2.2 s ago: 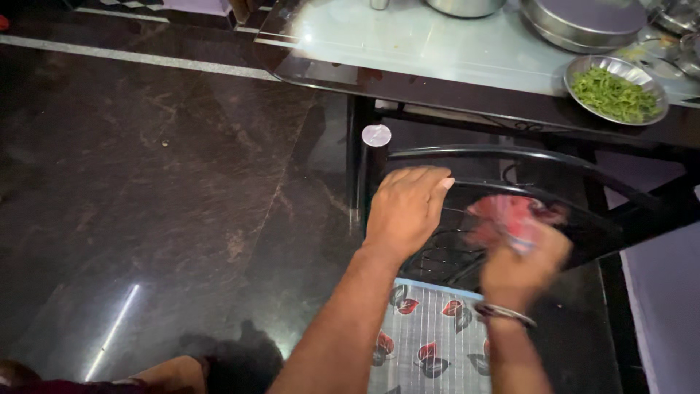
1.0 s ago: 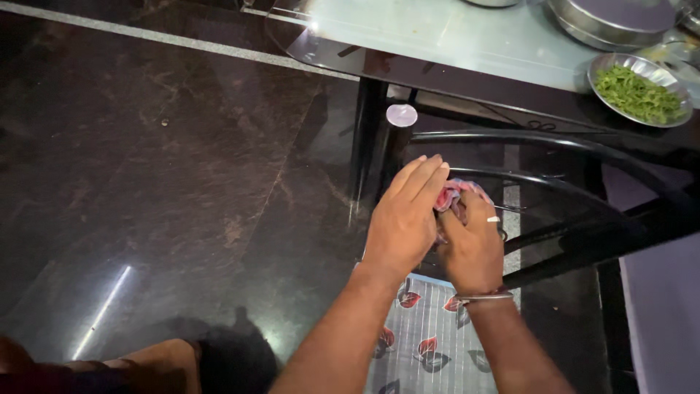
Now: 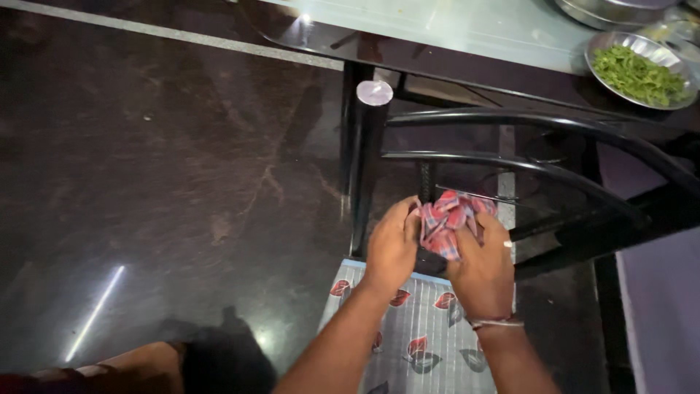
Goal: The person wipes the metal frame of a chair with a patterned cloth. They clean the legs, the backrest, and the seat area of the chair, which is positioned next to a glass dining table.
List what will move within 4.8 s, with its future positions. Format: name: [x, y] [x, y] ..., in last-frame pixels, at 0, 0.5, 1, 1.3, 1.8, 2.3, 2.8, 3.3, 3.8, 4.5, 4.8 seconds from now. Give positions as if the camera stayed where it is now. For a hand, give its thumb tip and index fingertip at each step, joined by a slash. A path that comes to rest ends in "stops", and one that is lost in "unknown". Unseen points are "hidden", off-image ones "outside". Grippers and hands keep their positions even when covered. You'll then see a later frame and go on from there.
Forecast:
red checked cloth: [453, 221] [503, 213] [441, 223] [435, 251] [401, 253] [397, 281] [444, 242] [475, 249] [458, 289] [468, 269] [438, 282]
black metal chair with leaf-patterned seat: [459, 252] [457, 248] [460, 247] [460, 249] [435, 253] stops
left hand: [413, 216]/[414, 200] [422, 210]/[417, 207] [413, 214]/[416, 204] [416, 222]/[411, 211] [377, 331]/[356, 313] [381, 389]/[364, 335] [380, 393]/[365, 340] stops
right hand: [459, 249]/[455, 221] [498, 240]/[506, 218] [454, 251]/[444, 228] [444, 275]/[432, 257] [416, 275]/[401, 253] [413, 300]/[398, 280] [458, 260]/[451, 237] [478, 252]/[490, 233] [466, 307]/[463, 287] [483, 283]/[483, 269] [444, 296]/[443, 278]

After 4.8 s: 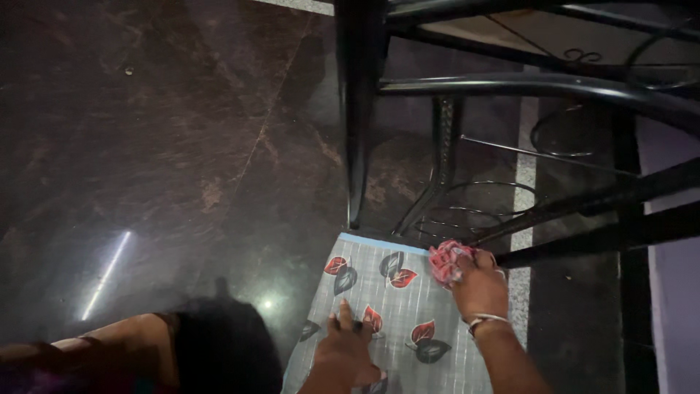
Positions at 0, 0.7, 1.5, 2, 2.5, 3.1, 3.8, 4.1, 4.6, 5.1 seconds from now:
red checked cloth: [452, 260] [414, 256] [429, 268] [420, 266] [438, 268] [616, 263] [648, 230] outside outside [638, 256]
black metal chair with leaf-patterned seat: [454, 221] [454, 221] [454, 221] [454, 221] [454, 221] [454, 221] [544, 233] [561, 230] [562, 218] [561, 225]
left hand: [381, 379]/[367, 321] [381, 385]/[365, 322] [379, 286]/[382, 249] [374, 288]/[380, 253] [374, 310]/[382, 252] [473, 285]/[476, 275] outside outside outside outside
right hand: [459, 276]/[458, 256] [416, 278]/[424, 255] [444, 295]/[434, 269] [428, 297]/[412, 269] [452, 293]/[440, 267] [613, 285]/[641, 260] [641, 236]/[676, 220] [691, 201]/outside outside [672, 254]/[670, 238]

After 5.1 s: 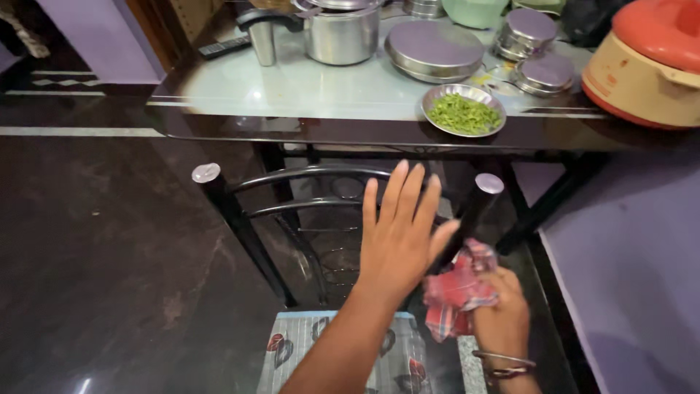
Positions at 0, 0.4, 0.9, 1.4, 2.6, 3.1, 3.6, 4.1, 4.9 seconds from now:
red checked cloth: [459, 290] [472, 288] [507, 272] [464, 201] [437, 287] [438, 301] [431, 310] [413, 324] [418, 354]
black metal chair with leaf-patterned seat: [345, 279] [345, 279] [345, 279] [340, 292] [355, 279] [362, 302] stops
left hand: [451, 226]/[432, 185] [453, 305]/[458, 279] [478, 248]/[471, 200] [428, 195]/[425, 191] [464, 201]/[440, 170] [412, 352]/[417, 310] [384, 373]/[390, 343] [385, 370]/[391, 338] outside/[330, 353]
right hand: [478, 284]/[475, 272] [484, 296]/[475, 269] [515, 290]/[530, 258] [479, 217]/[472, 186] [438, 304]/[436, 287] [434, 317]/[437, 293] [436, 326]/[437, 301] [420, 330]/[420, 312] [430, 363]/[427, 339]

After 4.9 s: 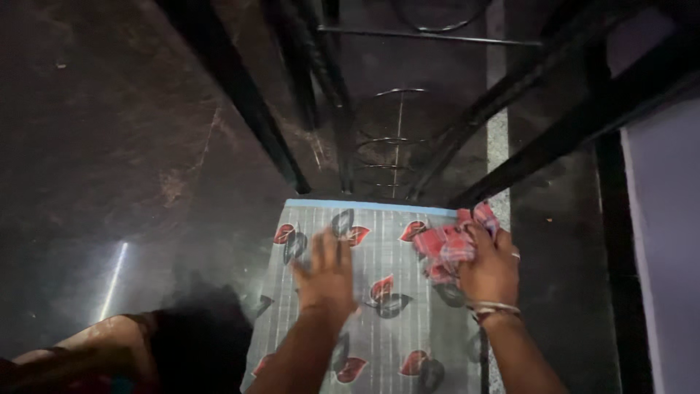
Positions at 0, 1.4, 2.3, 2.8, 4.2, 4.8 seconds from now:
red checked cloth: [452, 243] [279, 257] [272, 318] [318, 352] [421, 38] [453, 50]
black metal chair with leaf-patterned seat: [385, 192] [385, 192] [385, 192] [385, 192] [393, 156] [430, 189]
left hand: [353, 309]/[341, 240] [241, 267]/[202, 252] [299, 351]/[294, 320] [278, 365]/[275, 323] outside [257, 126]/[224, 112]
right hand: [466, 254]/[465, 227] [347, 241]/[345, 229] [374, 285]/[377, 261] [412, 271]/[415, 253] outside outside

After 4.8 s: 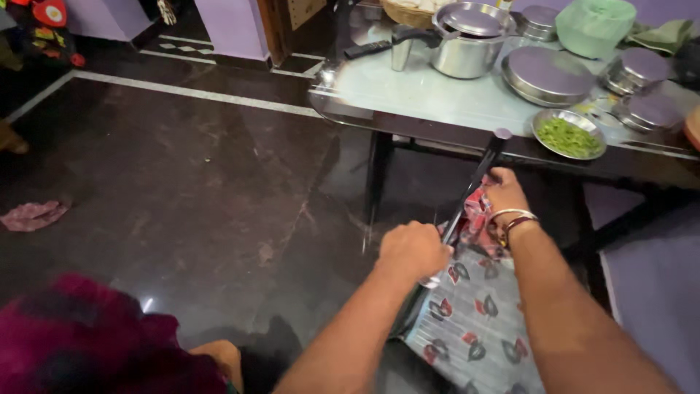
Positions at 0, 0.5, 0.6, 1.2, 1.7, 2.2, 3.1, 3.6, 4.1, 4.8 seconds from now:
red checked cloth: [479, 219] [569, 244] [587, 256] [599, 374] outside [650, 303] [462, 244] [476, 251] [526, 259] [535, 236]
black metal chair with leaf-patterned seat: [465, 279] [531, 323] [543, 332] [558, 364] [571, 350] [517, 282] [458, 276] [459, 272] [480, 296] [488, 284]
left hand: [450, 250]/[432, 243] [594, 381]/outside outside [542, 239]/[544, 228] [543, 281]/[544, 265] [536, 294]/[541, 283] [433, 275]/[428, 248] [439, 272]/[430, 246] [525, 267]/[508, 199] [426, 253]/[410, 230]
right hand: [486, 184]/[486, 171] [589, 221]/[586, 197] [598, 233]/[596, 212] [597, 328]/[600, 318] [630, 349]/[633, 341] [655, 309]/[641, 275] [467, 270]/[449, 239] [487, 266]/[460, 243] [511, 229]/[510, 216] [551, 241]/[543, 208]

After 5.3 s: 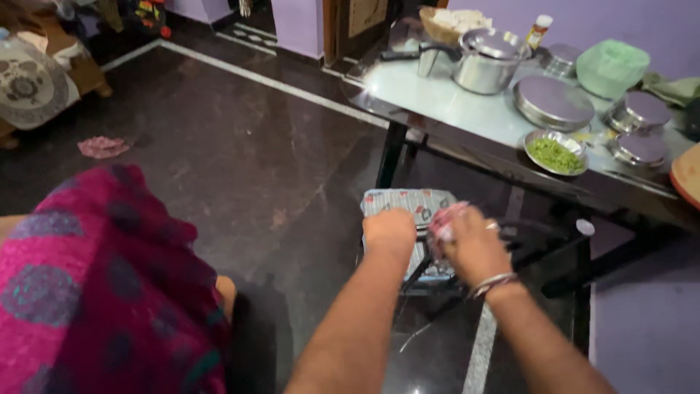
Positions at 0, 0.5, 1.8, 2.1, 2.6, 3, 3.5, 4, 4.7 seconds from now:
red checked cloth: [445, 228] [447, 232] [440, 234] [408, 215] [443, 224] [498, 223] [592, 234] [527, 259] [440, 252]
black metal chair with leaf-patterned seat: [429, 252] [432, 255] [444, 252] [440, 244] [439, 249] [453, 252] [475, 260] [469, 257] [457, 258]
left hand: [402, 229]/[403, 229] [399, 229]/[399, 228] [402, 232]/[393, 219] [395, 227]/[391, 217] [416, 222]/[410, 215] [410, 222]/[409, 224] [410, 220]/[405, 220] [415, 226]/[403, 219] [408, 216]/[405, 213]
right hand: [448, 241]/[455, 212] [461, 246]/[449, 217] [456, 243]/[442, 225] [418, 226]/[407, 200] [457, 233]/[445, 219] [505, 243]/[503, 217] [593, 244]/[590, 219] [526, 259]/[532, 239] [442, 256]/[443, 235]

